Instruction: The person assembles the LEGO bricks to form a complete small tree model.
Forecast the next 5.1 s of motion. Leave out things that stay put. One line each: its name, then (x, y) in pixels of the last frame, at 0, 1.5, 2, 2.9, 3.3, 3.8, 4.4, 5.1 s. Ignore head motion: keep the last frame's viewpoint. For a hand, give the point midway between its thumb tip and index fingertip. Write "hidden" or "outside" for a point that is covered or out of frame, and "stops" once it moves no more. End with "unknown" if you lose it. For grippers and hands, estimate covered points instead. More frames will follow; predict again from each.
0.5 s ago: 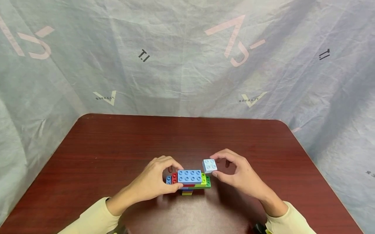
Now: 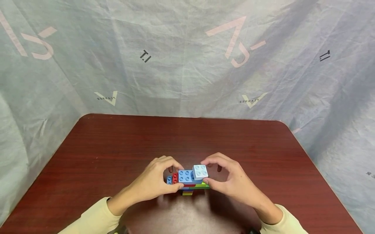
small pale blue square brick: (200, 172) (192, 172) stops
left hand: (185, 180) (188, 177) (191, 174) (190, 175) (190, 174) (182, 179) (172, 183) (173, 183)
right hand: (204, 174) (196, 175) (196, 175) (195, 175) (195, 176) (202, 178) (209, 181) (213, 184)

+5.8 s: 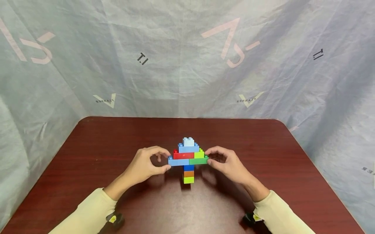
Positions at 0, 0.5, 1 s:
small pale blue square brick: (188, 142) (187, 133) (187, 133)
multicolored LEGO tree model: (188, 160) (188, 149) (187, 147)
left hand: (172, 162) (175, 150) (175, 147)
right hand: (208, 158) (205, 147) (203, 147)

